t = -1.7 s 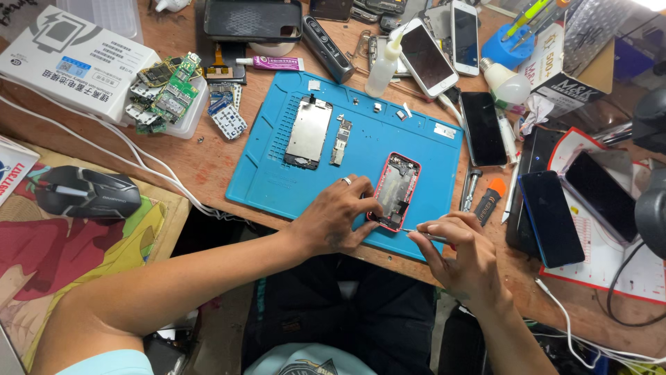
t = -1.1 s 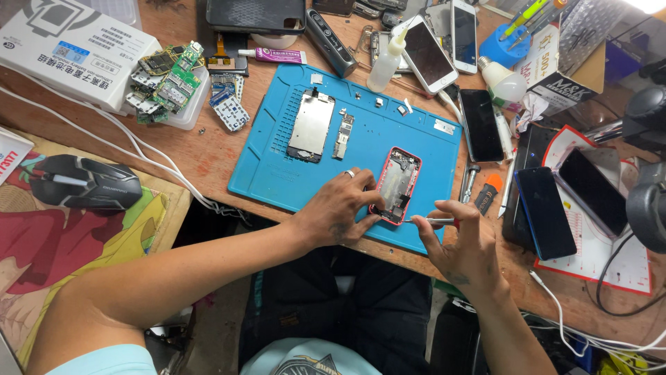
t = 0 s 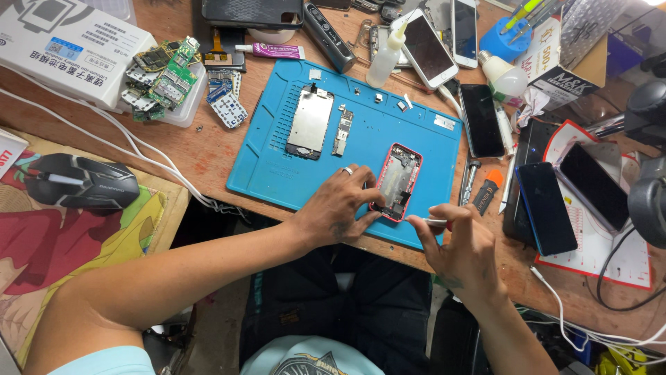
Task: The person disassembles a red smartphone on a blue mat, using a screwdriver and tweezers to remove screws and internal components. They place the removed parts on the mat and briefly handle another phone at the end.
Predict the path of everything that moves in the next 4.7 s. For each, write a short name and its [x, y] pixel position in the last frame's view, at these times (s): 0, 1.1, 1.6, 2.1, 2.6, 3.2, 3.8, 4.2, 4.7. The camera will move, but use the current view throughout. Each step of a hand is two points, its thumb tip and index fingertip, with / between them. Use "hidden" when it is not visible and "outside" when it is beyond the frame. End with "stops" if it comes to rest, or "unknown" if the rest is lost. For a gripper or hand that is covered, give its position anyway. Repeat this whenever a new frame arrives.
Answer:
red-capped precision screwdriver: [436, 221] [438, 220] [449, 216] [442, 219] stops
right hand: [411, 224]/[438, 213] [427, 230]/[440, 196] [434, 220]/[459, 191] [428, 223]/[447, 194] [430, 227]/[448, 198] [430, 227]/[449, 200] [419, 233]/[449, 200] [427, 228]/[451, 198] [432, 228]/[456, 200]

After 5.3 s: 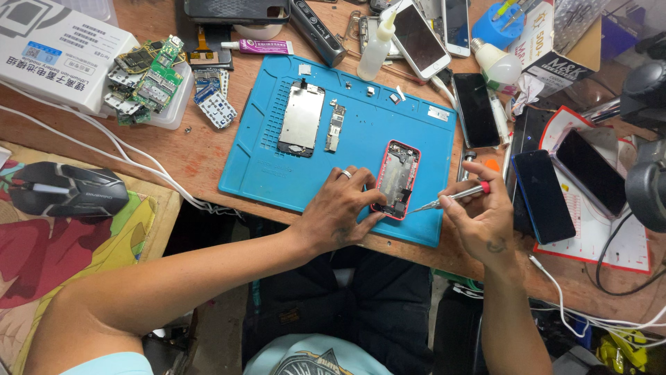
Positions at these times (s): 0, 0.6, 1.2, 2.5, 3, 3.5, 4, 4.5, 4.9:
metal tweezers: [459, 167] [459, 167] [459, 165] [454, 219] stops
right hand: [446, 197]/[465, 166] [441, 191]/[462, 155] [464, 184]/[474, 188] [420, 225]/[428, 217] stops

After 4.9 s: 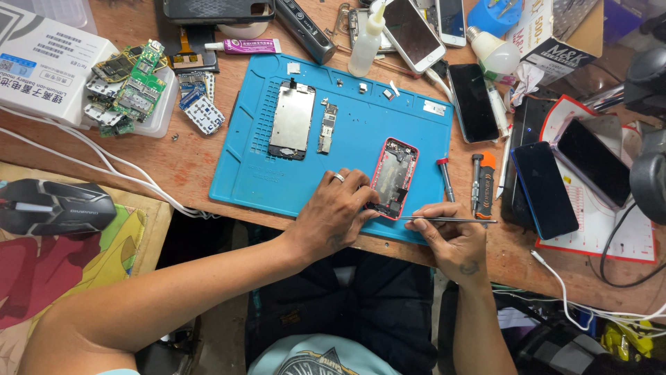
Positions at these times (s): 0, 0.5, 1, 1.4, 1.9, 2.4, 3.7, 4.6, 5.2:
metal tweezers: [450, 220] [448, 221] [450, 219] [450, 218] [450, 217] [450, 218] [451, 221] [450, 211] [444, 184]
left hand: [378, 215]/[374, 202] [377, 215]/[374, 201] [377, 216]/[374, 202] [378, 218]/[374, 204] [377, 218]/[375, 203] [377, 217]/[384, 209] [375, 122]/[375, 122] [375, 224]/[377, 203] [375, 220]/[371, 199]
right hand: [420, 222]/[425, 214] [420, 224]/[424, 218] [421, 221]/[425, 216] [421, 220]/[426, 215] [423, 218]/[427, 213] [421, 219]/[426, 214] [421, 222]/[426, 214] [436, 214]/[449, 187] [389, 215]/[392, 199]

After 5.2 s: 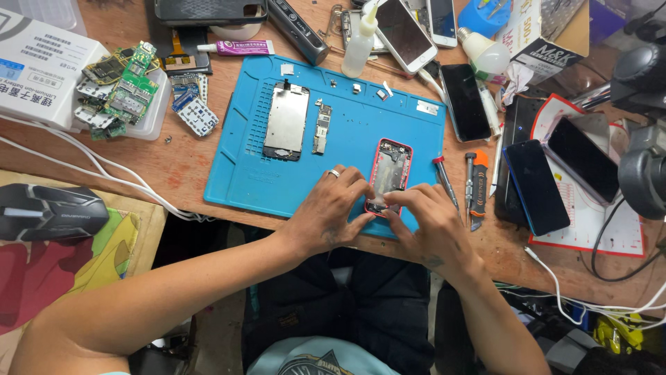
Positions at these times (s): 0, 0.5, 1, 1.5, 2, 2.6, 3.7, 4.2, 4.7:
right hand: [387, 214]/[390, 197] [379, 213]/[378, 198] [382, 215]/[380, 201] [393, 194]/[395, 184] [403, 194]/[404, 181] [395, 222]/[397, 207] [389, 224]/[394, 197] [389, 223]/[397, 200] [393, 220]/[398, 200]

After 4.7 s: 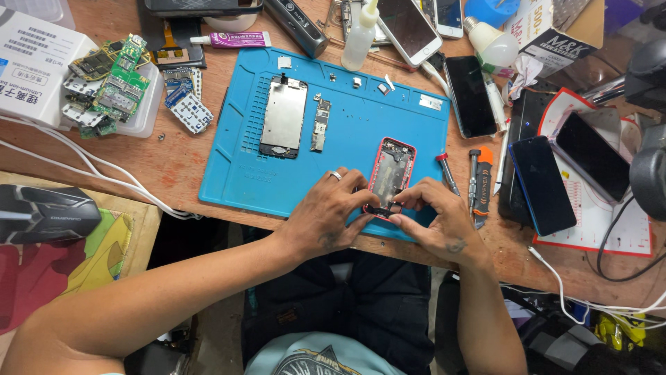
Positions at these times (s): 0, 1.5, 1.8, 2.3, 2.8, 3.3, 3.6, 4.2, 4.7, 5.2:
right hand: [392, 221]/[397, 200] [403, 220]/[404, 211] [401, 224]/[402, 212] [392, 228]/[396, 201] [391, 230]/[400, 207] [401, 226]/[404, 213] [405, 227]/[404, 215] [403, 228]/[403, 222] [393, 233]/[406, 226] [391, 238]/[404, 229]

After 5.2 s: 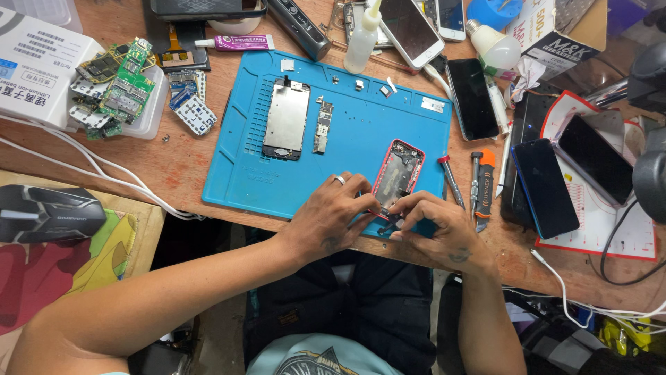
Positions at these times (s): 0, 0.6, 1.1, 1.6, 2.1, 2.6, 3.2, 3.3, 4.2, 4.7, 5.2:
small black flex cable assembly: [391, 222] [391, 223] [391, 224] [392, 224] [392, 221] [392, 219] [391, 205] stops
left hand: [375, 219]/[372, 212] [375, 218]/[372, 211] [374, 217]/[371, 211] [373, 217]/[371, 211] [374, 216]/[371, 211] [373, 217]/[371, 212] [381, 216]/[368, 210] [379, 214]/[367, 209] [374, 215]/[370, 204] [373, 210]/[373, 201] [374, 209]/[372, 198]
right hand: [394, 240]/[406, 231] [391, 242]/[399, 229] [391, 245]/[395, 223] [390, 244]/[389, 220] [389, 244]/[386, 216] [390, 241]/[384, 212] [400, 213]/[400, 203] [404, 211]/[399, 201] [399, 216]/[399, 204] stops

